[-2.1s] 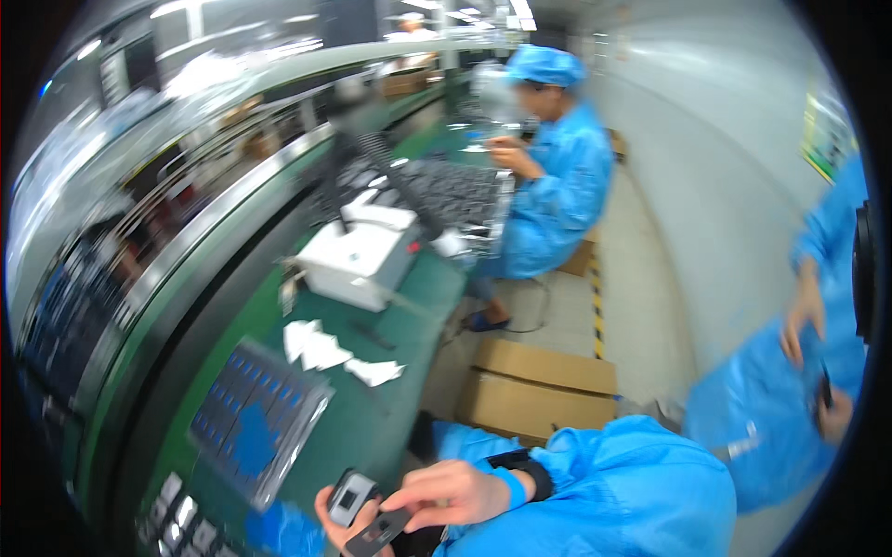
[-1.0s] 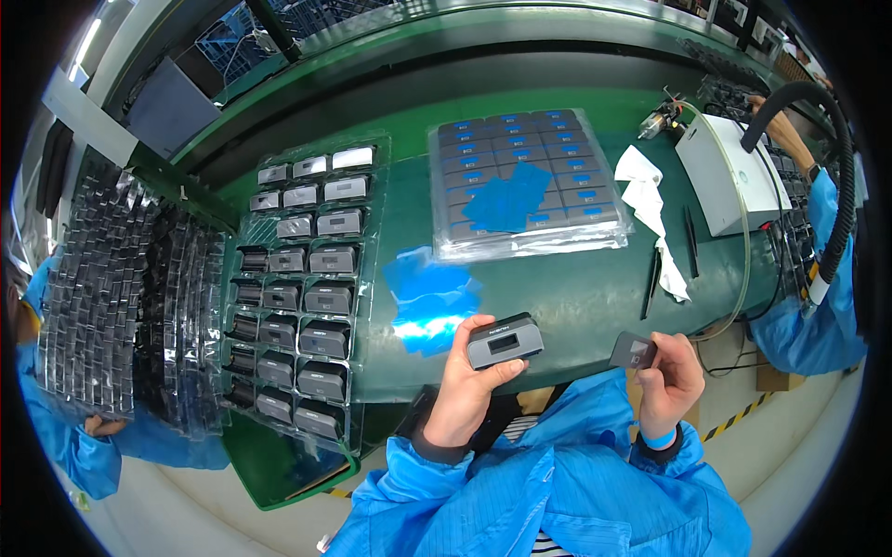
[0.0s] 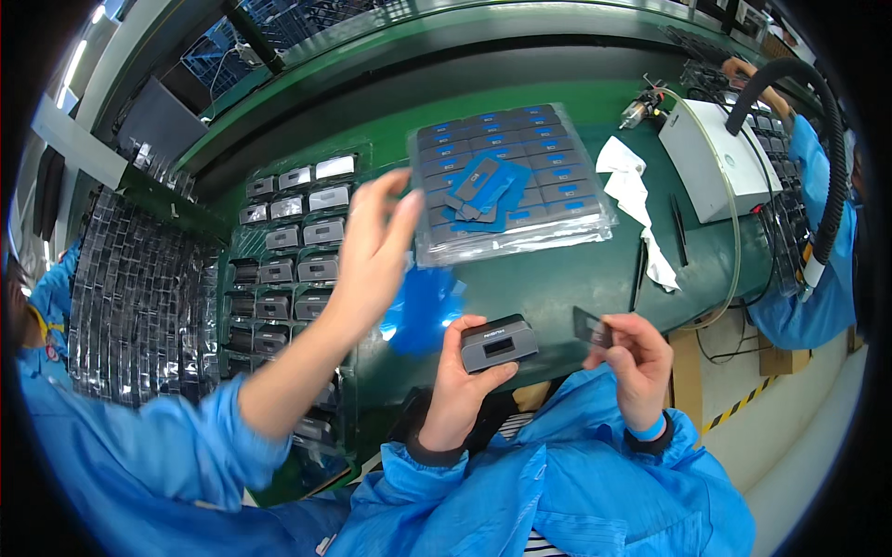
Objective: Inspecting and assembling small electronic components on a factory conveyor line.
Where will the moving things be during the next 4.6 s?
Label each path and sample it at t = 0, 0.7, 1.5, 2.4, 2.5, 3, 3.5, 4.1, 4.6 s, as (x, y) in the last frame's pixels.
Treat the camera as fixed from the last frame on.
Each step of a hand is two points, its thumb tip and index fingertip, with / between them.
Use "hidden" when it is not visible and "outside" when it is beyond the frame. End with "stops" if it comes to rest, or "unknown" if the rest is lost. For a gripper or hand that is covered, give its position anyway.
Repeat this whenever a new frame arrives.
grey device housing with display window: (498, 343) (510, 357) (506, 348) (541, 369) (546, 378) (523, 381) (505, 361) (771, 317) hidden
thin grey faceplate: (591, 329) (521, 329) (569, 305) (604, 288) (587, 298) (541, 325) (589, 287) hidden hidden
left hand: (514, 367)/(484, 321) (527, 376)/(499, 323) (522, 372)/(497, 325) (553, 399)/(535, 339) (558, 402)/(544, 344) (529, 399)/(525, 352) (524, 396)/(502, 337) (445, 311)/(433, 271) (729, 344)/(734, 310)
right hand: (606, 351)/(606, 319) (547, 346)/(548, 320) (587, 331)/(589, 304) (617, 310)/(617, 286) (610, 316)/(611, 292) (571, 336)/(571, 307) (612, 308)/(620, 277) (702, 445)/(727, 407) (759, 376)/(771, 340)

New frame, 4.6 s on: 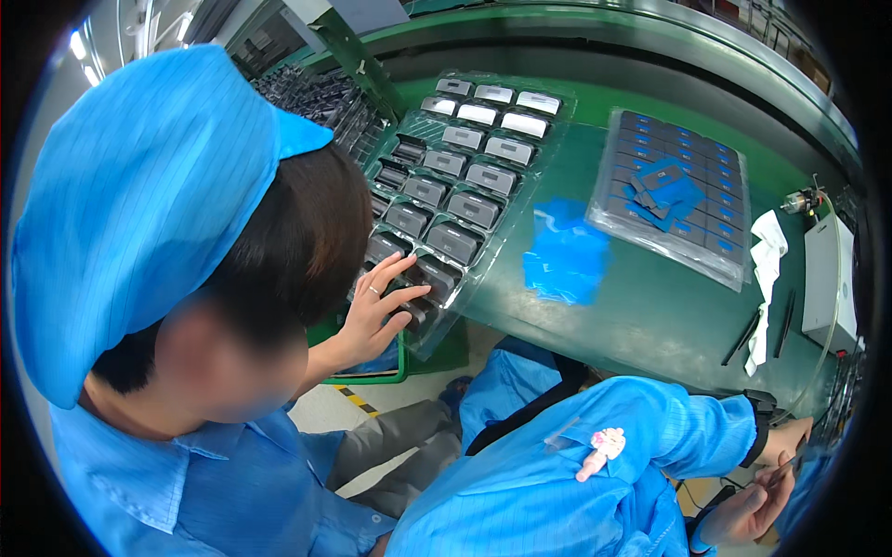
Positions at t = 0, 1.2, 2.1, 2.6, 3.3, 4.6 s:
grey device housing with display window: hidden (618, 342) (581, 302) (573, 296) (466, 370) (386, 331)
thin grey faceplate: hidden (665, 366) (548, 336) (544, 334) (412, 399) (351, 370)
left hand: (764, 453)/(785, 425) (608, 372)/(611, 315) (584, 338)/(561, 284) (583, 331)/(553, 277) (479, 406)/(438, 344) (412, 304)/(430, 290)
right hand: (769, 495)/(793, 472) (662, 401)/(689, 369) (552, 372)/(576, 345) (547, 371)/(572, 343) (485, 292)/(483, 266) (434, 295)/(452, 270)

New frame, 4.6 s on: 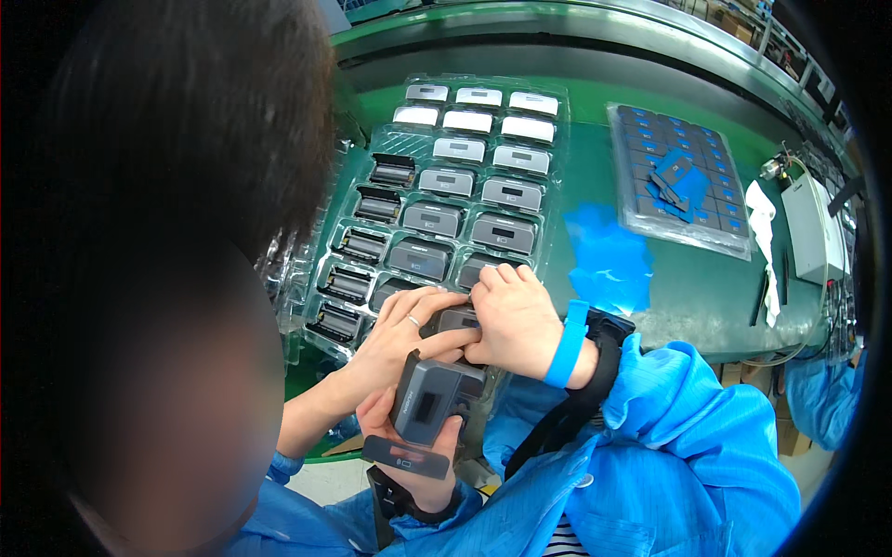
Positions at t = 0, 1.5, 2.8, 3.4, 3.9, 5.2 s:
grey device housing with display window: (432, 398) (482, 341) (482, 338) (471, 341) (486, 338) (485, 331)
thin grey faceplate: (406, 457) (453, 402) (451, 397) (442, 397) (455, 392) (456, 389)
grey device with faceplate: (457, 324) (592, 292) (590, 289) (624, 246) (644, 238) (635, 245)
left hand: (452, 357)/(475, 337) (511, 372)/(446, 330) (510, 367)/(446, 326) (498, 368)/(435, 329) (513, 364)/(448, 322) (511, 359)/(447, 318)
right hand: (473, 340)/(487, 306) (590, 319)/(591, 271) (589, 313)/(589, 269) (617, 273)/(629, 229) (640, 263)/(649, 220) (632, 268)/(637, 227)

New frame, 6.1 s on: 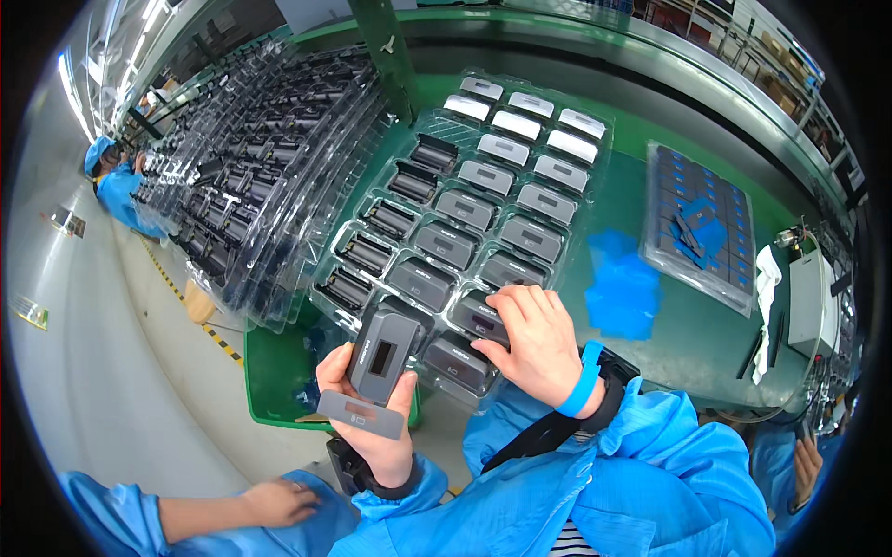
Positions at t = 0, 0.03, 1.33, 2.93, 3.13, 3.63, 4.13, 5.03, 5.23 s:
grey device housing with display window: (385, 352) (385, 352) (379, 349) (435, 411) (495, 434) (496, 432) (486, 433) (642, 416) (654, 375)
thin grey faceplate: (360, 414) (360, 413) (350, 396) (396, 449) (437, 464) (436, 457) (430, 458) (592, 436) (614, 396)
left hand: (416, 379)/(345, 348) (416, 379)/(345, 348) (404, 376)/(347, 338) (461, 438)/(405, 395) (504, 463)/(467, 415) (504, 462)/(469, 408) (496, 462)/(460, 412) (632, 447)/(640, 389) (652, 408)/(649, 356)
right hand: (487, 347)/(496, 303) (484, 348)/(492, 304) (537, 354)/(532, 323) (519, 325)/(519, 310) (520, 326)/(519, 311) (521, 322)/(518, 307) (522, 321)/(518, 306) (712, 348)/(723, 318) (738, 353)/(747, 329)

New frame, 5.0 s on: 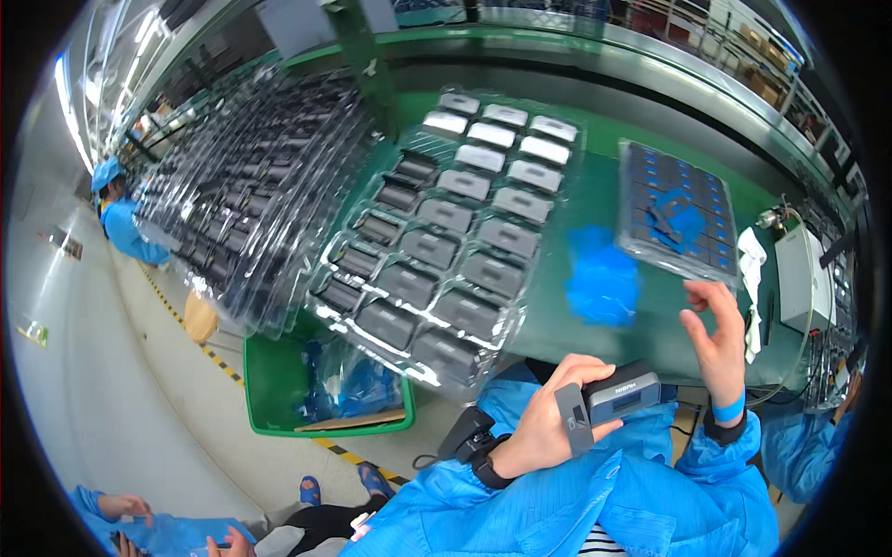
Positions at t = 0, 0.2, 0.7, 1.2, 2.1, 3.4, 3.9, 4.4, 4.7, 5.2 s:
grey device housing with display window: (620, 394) (629, 355) (644, 326) (655, 330) (653, 324) (646, 322) (649, 323) (742, 372) (733, 374) (730, 403)
thin grey faceplate: (573, 419) (590, 379) (612, 340) (622, 340) (619, 329) (615, 325) (616, 325) (703, 360) (677, 360) (680, 388)
black tweezers: hidden hidden (738, 321) (738, 321) (770, 328) (749, 360) (750, 335) (766, 338) (775, 370) (745, 354)
white wiping cloth: (753, 334) (753, 334) (753, 334) (750, 318) (749, 326) (749, 326) (749, 326) (736, 320) (724, 324) (702, 330)
left hand: (616, 426)/(612, 368) (632, 387)/(620, 336) (644, 356)/(634, 304) (653, 359)/(647, 307) (654, 354)/(643, 306) (650, 350)/(634, 303) (652, 350)/(637, 302) (723, 406)/(741, 341) (716, 418)/(730, 336) (709, 451)/(741, 370)
right hand: (684, 320)/(690, 289) (715, 323)/(720, 298) (754, 329)/(762, 315) (745, 340)/(750, 319) (760, 336)/(768, 331) (736, 360)/(741, 362) (737, 340)/(743, 334) (764, 346)/(766, 337) (742, 365)/(759, 364) (737, 362)/(712, 337)

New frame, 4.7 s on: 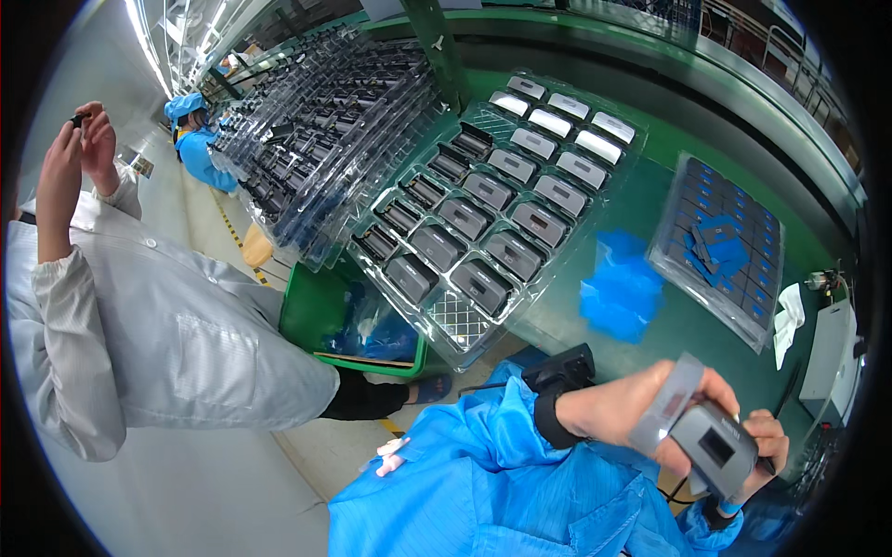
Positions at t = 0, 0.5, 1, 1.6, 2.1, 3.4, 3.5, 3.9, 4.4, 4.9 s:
grey device housing with display window: (715, 446) (695, 475) (660, 459) (636, 380) (651, 373) (621, 370) (622, 371) (619, 368) (620, 361) (615, 358)
thin grey faceplate: (666, 404) (654, 434) (617, 425) (590, 379) (622, 384) (572, 371) (573, 371) (573, 367) (570, 357) (568, 352)
black tweezers: (765, 465) (742, 431) (708, 390) (695, 452) (690, 425) (658, 447) (659, 451) (656, 449) (733, 422) (676, 443)
white wiping cloth: (741, 389) (718, 386) (685, 394) (663, 408) (662, 388) (644, 374) (646, 376) (644, 374) (718, 379) (653, 379)
left hand: (676, 484)/(732, 404) (651, 515)/(721, 445) (623, 483)/(674, 424) (626, 409)/(634, 354) (641, 401)/(645, 347) (613, 395)/(618, 343) (612, 396)/(619, 345) (612, 395)/(617, 341) (612, 392)/(616, 336) (610, 389)/(613, 332)
right hand: (740, 442)/(755, 450) (739, 437)/(727, 398) (707, 389)/(680, 367) (669, 438)/(671, 419) (679, 409)/(683, 403) (641, 423)/(648, 397) (641, 424)/(649, 398) (639, 420)/(647, 394) (714, 406)/(722, 391) (652, 423)/(660, 399)

